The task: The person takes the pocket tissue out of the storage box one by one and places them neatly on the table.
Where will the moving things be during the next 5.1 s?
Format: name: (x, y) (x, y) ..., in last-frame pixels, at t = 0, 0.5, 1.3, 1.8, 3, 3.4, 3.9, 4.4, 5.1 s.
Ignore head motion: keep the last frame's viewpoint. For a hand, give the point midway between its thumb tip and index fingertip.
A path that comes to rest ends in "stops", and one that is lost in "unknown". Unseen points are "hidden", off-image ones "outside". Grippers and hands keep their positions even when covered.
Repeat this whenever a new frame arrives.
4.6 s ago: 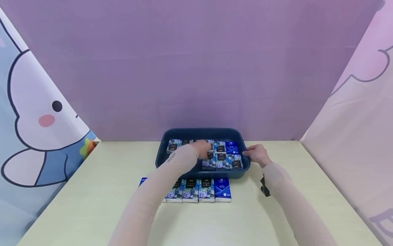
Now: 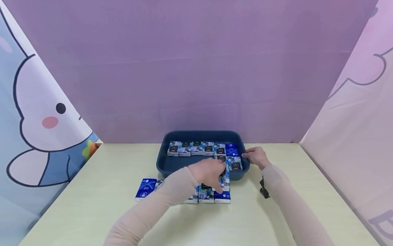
floral blue pocket tissue pack: (223, 178) (233, 190) (242, 194) (240, 195) (240, 194) (240, 192) stops
left hand: (224, 179) (234, 190) (241, 195) (240, 195) (236, 195) (235, 194) (235, 195) (223, 191) (185, 158)

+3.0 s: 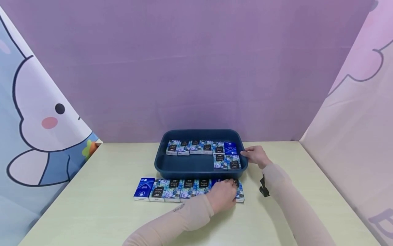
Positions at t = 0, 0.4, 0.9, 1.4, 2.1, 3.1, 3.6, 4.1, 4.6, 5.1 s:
left hand: (235, 194) (234, 193) (234, 193) (221, 190) (183, 157) (176, 147) (174, 149) (175, 149) (175, 150) (177, 146)

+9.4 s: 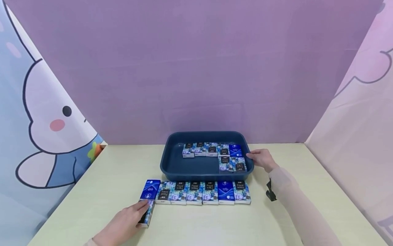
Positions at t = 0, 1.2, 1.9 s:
left hand: (146, 216) (183, 157) (192, 146)

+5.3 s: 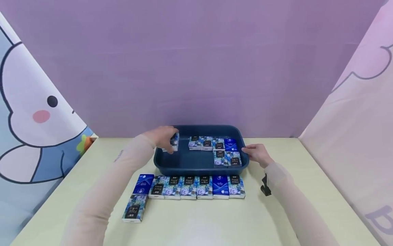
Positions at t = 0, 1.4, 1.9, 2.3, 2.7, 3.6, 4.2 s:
floral blue pocket tissue pack: (173, 142) (159, 182) (159, 201) (158, 216) (158, 218) (156, 212) (156, 210)
left hand: (175, 141) (159, 181) (160, 201) (159, 216) (161, 219) (155, 213) (154, 212)

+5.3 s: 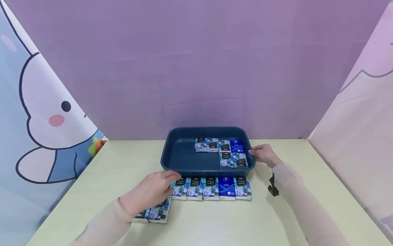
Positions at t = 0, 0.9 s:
left hand: (176, 184) (202, 140)

